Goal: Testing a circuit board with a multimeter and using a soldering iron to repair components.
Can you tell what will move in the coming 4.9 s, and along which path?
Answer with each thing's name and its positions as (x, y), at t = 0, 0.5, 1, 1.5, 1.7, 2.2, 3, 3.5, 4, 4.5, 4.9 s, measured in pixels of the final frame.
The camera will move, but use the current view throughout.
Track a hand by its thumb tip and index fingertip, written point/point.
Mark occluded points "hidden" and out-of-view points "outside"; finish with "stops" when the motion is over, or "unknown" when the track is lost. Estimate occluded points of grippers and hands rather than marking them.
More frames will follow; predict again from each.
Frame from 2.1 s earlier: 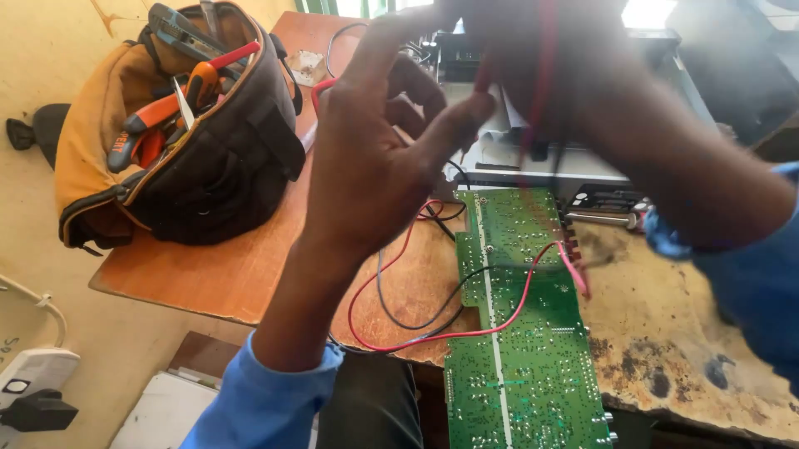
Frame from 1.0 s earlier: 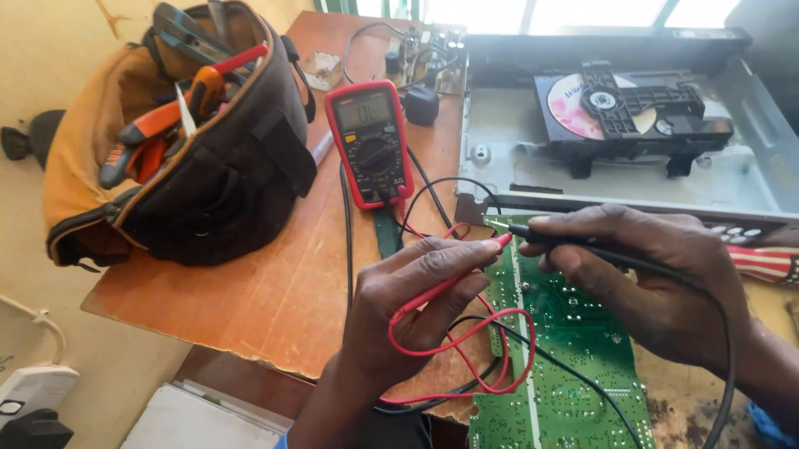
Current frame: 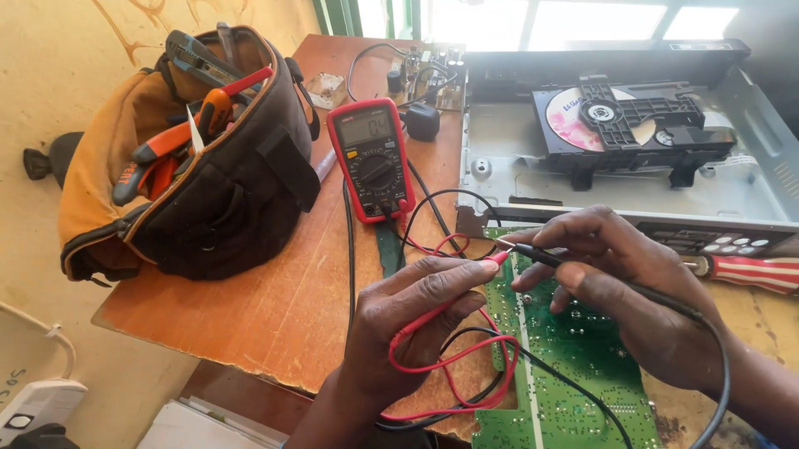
red multimeter probe: (449, 297) (448, 298) (446, 319) (420, 315) (435, 335) (386, 278) (369, 281) (431, 252) (452, 248) (457, 191) (456, 196)
black multimeter probe: (584, 271) (597, 263) (682, 242) (680, 263) (682, 269) (660, 267) (742, 203) (686, 210) (717, 280) (747, 211) (745, 226)
green circuit board: (568, 372) (568, 372) (568, 372) (568, 372) (568, 372) (568, 372) (568, 372) (567, 375) (573, 376) (590, 317) (587, 318)
left hand: (479, 298)/(490, 269) (481, 299)/(495, 277) (468, 332)/(495, 306) (428, 322)/(468, 319) (464, 345)/(481, 357) (458, 309)/(428, 278) (472, 380)/(372, 240) (499, 330)/(449, 236) (503, 337)/(460, 241) (520, 280)/(469, 185) (517, 278)/(467, 185)
right hand: (567, 273)/(538, 250) (581, 256)/(550, 241) (737, 211)/(641, 254) (684, 250)/(625, 269) (606, 304)/(621, 277) (594, 286)/(615, 266) (765, 196)/(708, 222) (647, 237)/(639, 251) (624, 273)/(660, 315) (638, 213)/(674, 251) (640, 214)/(668, 243)

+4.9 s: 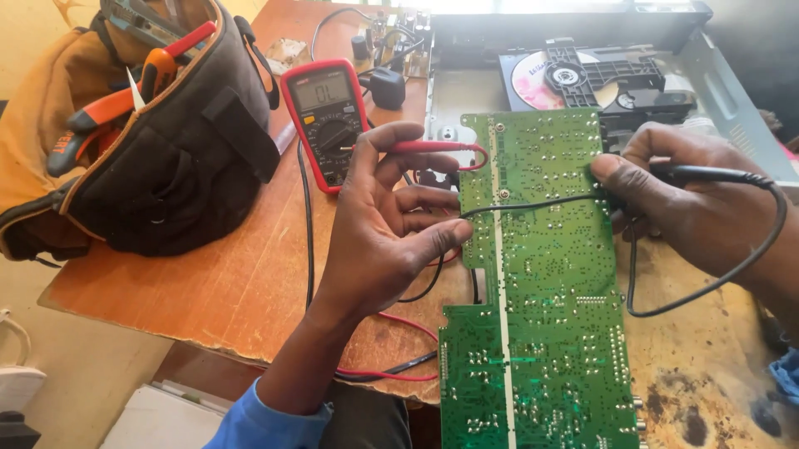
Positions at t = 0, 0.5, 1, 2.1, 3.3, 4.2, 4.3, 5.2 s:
red multimeter probe: (409, 147) (393, 166) (386, 261) (294, 243) (430, 270) (439, 263) (437, 264) (429, 267)
black multimeter probe: (693, 173) (662, 197) (601, 264) (568, 237) (551, 248) (551, 254) (551, 253) (575, 258)
green circuit board: (542, 268) (528, 275) (508, 343) (501, 313) stops
left hand: (472, 230)/(421, 137) (457, 250)/(405, 157) (438, 346)/(400, 252) (276, 253)/(300, 195) (448, 273)/(455, 233) (445, 264)/(461, 236) stops
right hand: (597, 167)/(622, 195) (580, 204)/(606, 210) (532, 270)/(576, 284) (540, 248)/(534, 222) (529, 257)/(515, 233) (523, 265)/(508, 234) (525, 262)/(509, 232) (545, 251)/(520, 232)

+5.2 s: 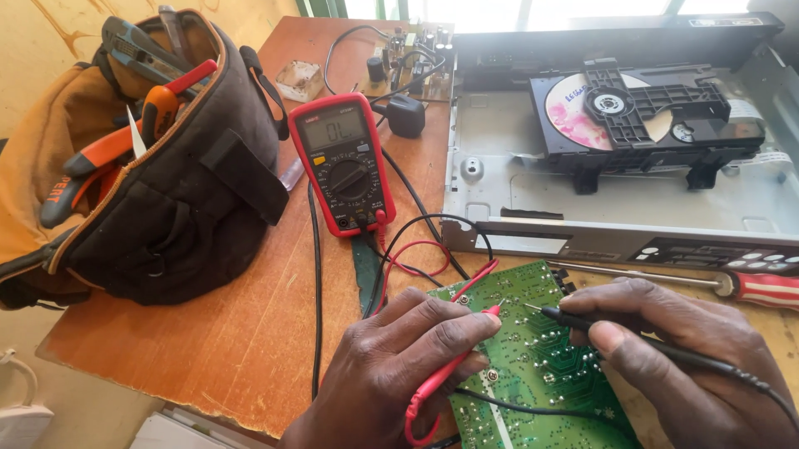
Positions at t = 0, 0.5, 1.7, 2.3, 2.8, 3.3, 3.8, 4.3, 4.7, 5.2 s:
red multimeter probe: (458, 355) (467, 370) (471, 376) (477, 375) (481, 393) (487, 397) (484, 398) (483, 399) (494, 426) (495, 429)
black multimeter probe: (637, 339) (623, 357) (619, 365) (617, 365) (643, 375) (627, 381) (627, 382) (632, 388) (648, 408) (639, 414)
left hand: (483, 355)/(495, 320) (497, 371)/(504, 335) (502, 367)/(504, 338) (508, 377)/(508, 340) (511, 391)/(506, 361) (517, 395)/(519, 366) (500, 382)/(519, 362) (516, 396)/(523, 368) (518, 434)/(523, 403) (524, 442)/(520, 407)
right hand: (598, 330)/(564, 296) (588, 341)/(553, 320) (582, 352)/(551, 325) (569, 348)/(549, 324) (585, 357)/(562, 334) (572, 360)/(560, 342) (569, 362)/(556, 341) (568, 361)/(553, 344) (593, 387)/(577, 362) (580, 396)/(566, 371)

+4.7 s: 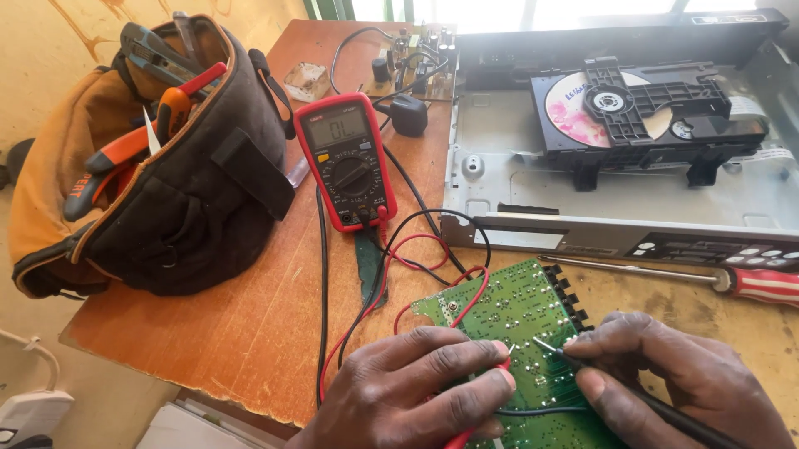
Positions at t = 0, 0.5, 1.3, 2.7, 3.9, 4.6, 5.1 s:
red multimeter probe: (481, 405) (482, 409) (482, 401) (496, 398) (425, 320) (388, 384) (496, 402)
black multimeter probe: (639, 398) (628, 403) (626, 398) (631, 419) (635, 397) (611, 414) (597, 425)
left hand: (502, 413)/(509, 384) (508, 420)/(506, 389) (505, 395)/(511, 381) (493, 424)/(513, 401) (456, 341)/(475, 317) (403, 361)/(428, 336) (494, 415)/(512, 403)
right hand: (586, 378)/(572, 353) (572, 385)/(559, 361) (574, 381)/(558, 359) (580, 403)/(573, 387) (585, 381)/(563, 352) unknown

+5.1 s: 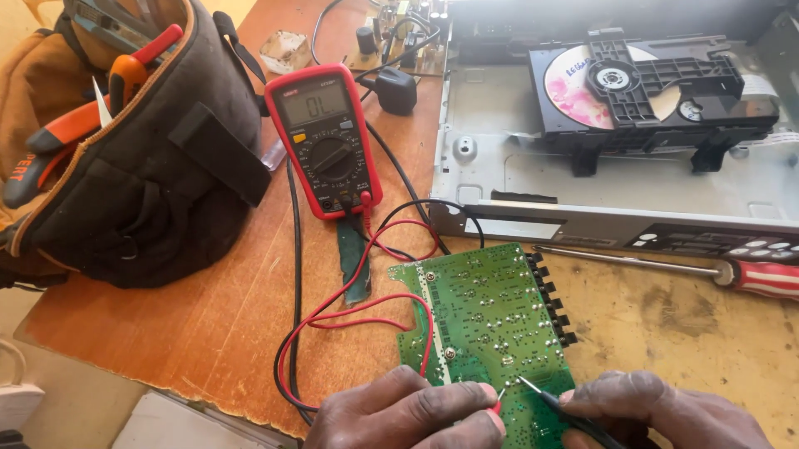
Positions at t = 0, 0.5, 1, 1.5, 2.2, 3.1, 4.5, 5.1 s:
red multimeter probe: (487, 420) (488, 417) (490, 415) (488, 413) hidden (499, 353) hidden (478, 386)
black multimeter probe: (589, 427) (592, 424) (588, 423) (567, 423) (586, 401) hidden (597, 377) (599, 379)
left hand: (484, 436)/(504, 420) (488, 424)/(506, 423) (492, 425)/(512, 419) (495, 412)/(497, 396) unknown
right hand: (566, 432)/(569, 409) (565, 427)/(579, 419) (569, 448)/(569, 437) (570, 434)/(554, 423) (629, 429)/(580, 385) unknown

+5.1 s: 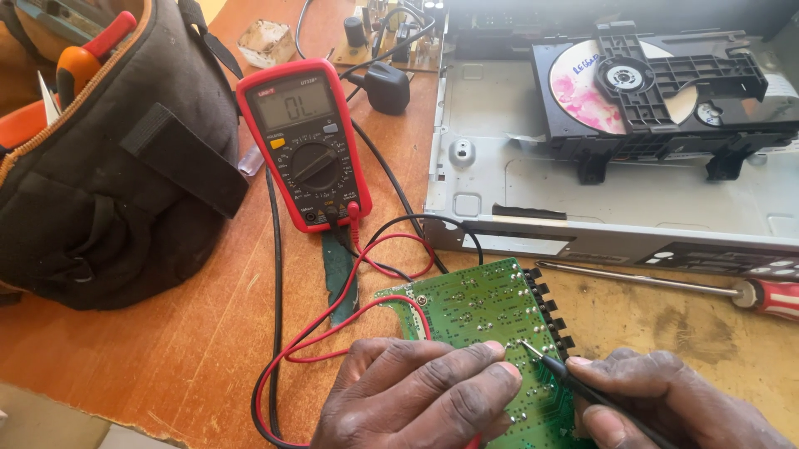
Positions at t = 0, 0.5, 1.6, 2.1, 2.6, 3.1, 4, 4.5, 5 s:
red multimeter probe: (477, 430) hidden (398, 357) stops
black multimeter probe: (604, 402) (607, 396) (584, 349) (584, 348) (579, 350) (581, 349) (587, 353) (608, 332) (598, 336)
left hand: (513, 394)/(513, 374) (510, 395)/(512, 375) (437, 336)/(446, 302) (437, 331)/(445, 292) (433, 329)/(444, 297) (432, 331)/(446, 296) (439, 332)/(448, 300) (441, 325)/(447, 292) (439, 322)/(445, 290)
right hand: (589, 417)/(574, 385) (596, 415)/(579, 377) (540, 333)/(515, 296) (550, 334)/(520, 297) (540, 337)/(514, 300) (542, 335)/(517, 294) (554, 336)/(506, 293) (524, 312)/(527, 301) (520, 316)/(520, 299)

